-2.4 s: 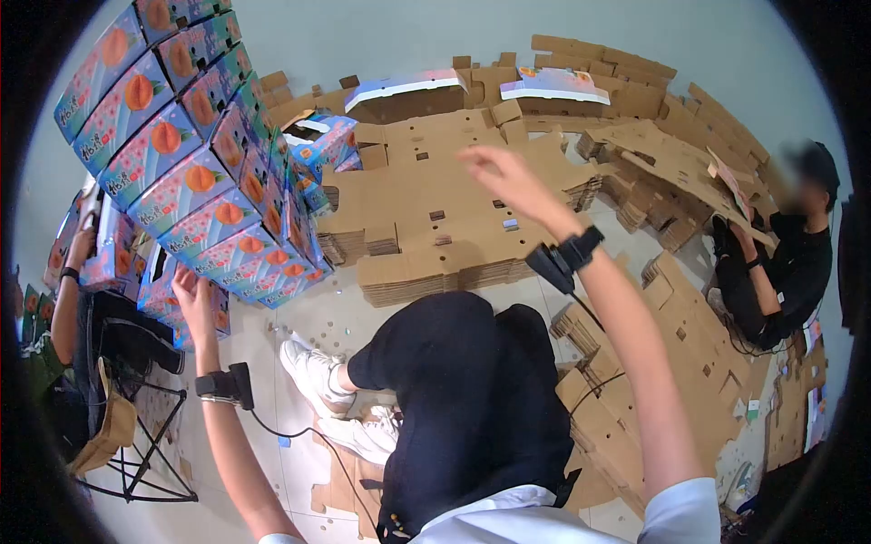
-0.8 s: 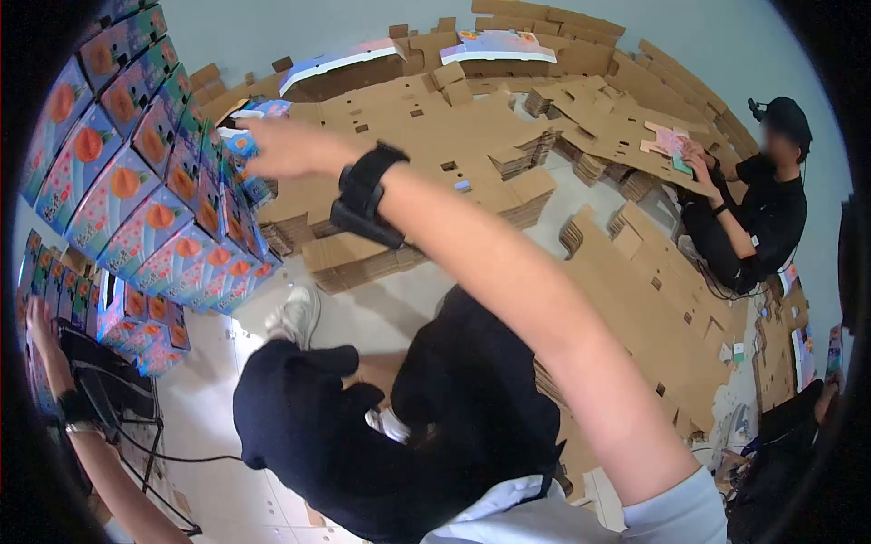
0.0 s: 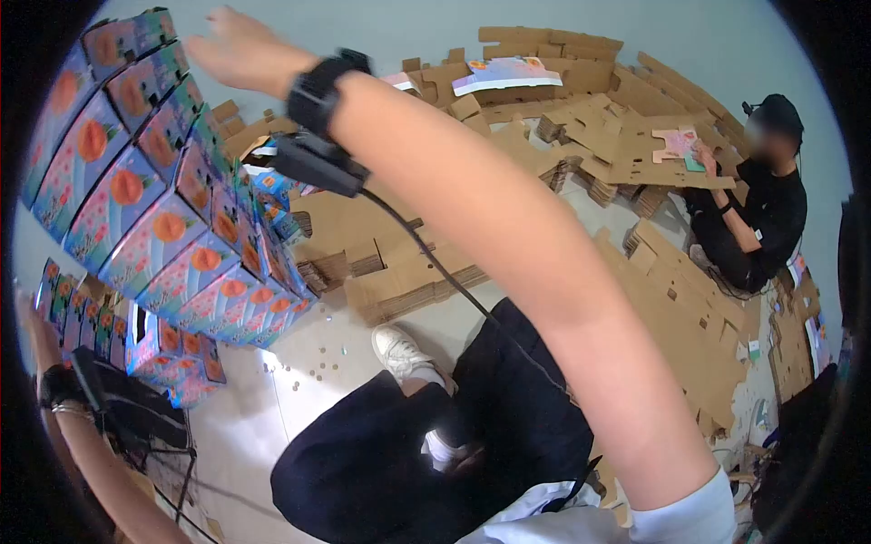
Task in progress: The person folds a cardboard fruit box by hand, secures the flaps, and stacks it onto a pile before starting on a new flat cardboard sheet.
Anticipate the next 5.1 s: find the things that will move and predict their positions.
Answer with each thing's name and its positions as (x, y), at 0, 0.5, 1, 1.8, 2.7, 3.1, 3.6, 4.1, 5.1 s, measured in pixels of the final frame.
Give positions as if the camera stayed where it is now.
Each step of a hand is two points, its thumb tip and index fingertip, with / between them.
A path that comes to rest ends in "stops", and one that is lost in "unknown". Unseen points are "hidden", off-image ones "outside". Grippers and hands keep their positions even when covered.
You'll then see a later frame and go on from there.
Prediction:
colorful peach-print cardboard box: (75, 82) (108, 68) (222, 139) (406, 251) (421, 268) (416, 267) (420, 270) (411, 268) (403, 274)
left hand: (37, 273)/(37, 268) (36, 251)/(35, 247) unknown
right hand: (183, 62)/(213, 24) (90, 88)/(116, 48) unknown

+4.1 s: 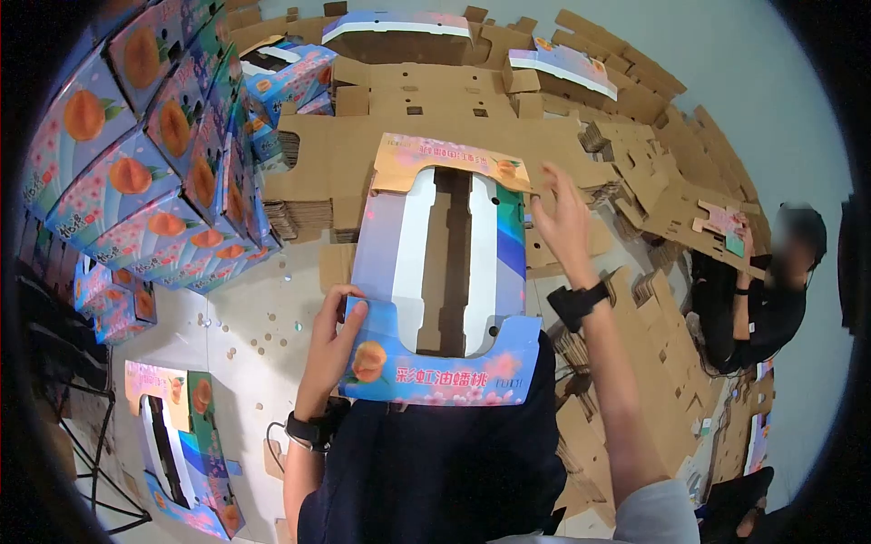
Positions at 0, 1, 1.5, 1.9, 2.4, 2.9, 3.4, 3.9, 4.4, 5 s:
colorful peach-print cardboard box: (441, 269) (432, 276) (483, 318) (487, 207) outside (427, 151) (449, 150) (454, 165) (453, 169) (439, 167)
left hand: (364, 305)/(363, 300) (355, 334)/(342, 319) (212, 409)/(204, 413) (214, 373)/(200, 343) (337, 374)/(338, 346) (360, 375)/(357, 344) (423, 275)/(448, 237) (352, 298)/(340, 270) (372, 304)/(346, 262) (382, 293)/(355, 248)
right hand: (539, 189)/(547, 176) (498, 240)/(469, 235) (613, 304)/(595, 296) (748, 148)/(739, 120) (661, 32)/outside (469, 244)/(457, 222) (489, 250)/(485, 241) (499, 277)/(488, 249) (568, 230)/(577, 211) (556, 171)/(559, 160)

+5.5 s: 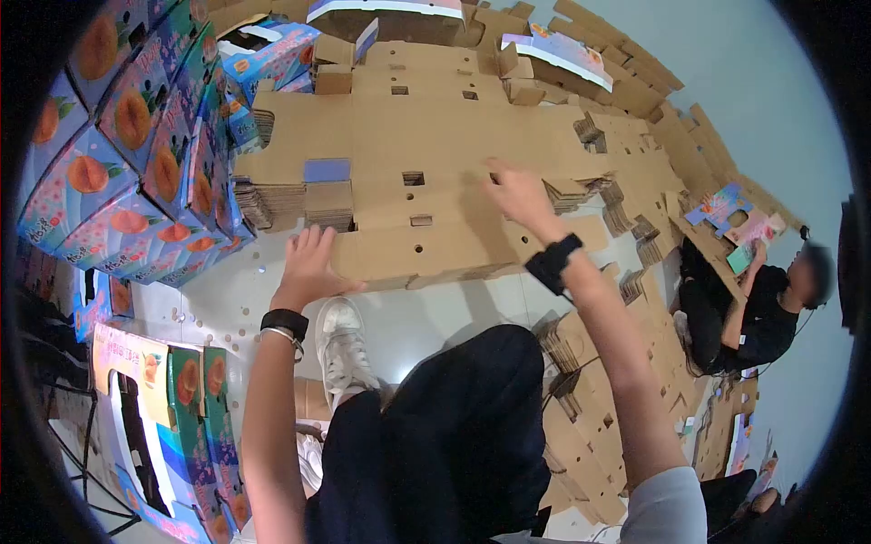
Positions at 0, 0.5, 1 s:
right hand: (478, 182)/(484, 165) (350, 207)/(347, 199) (523, 241)/(519, 225)

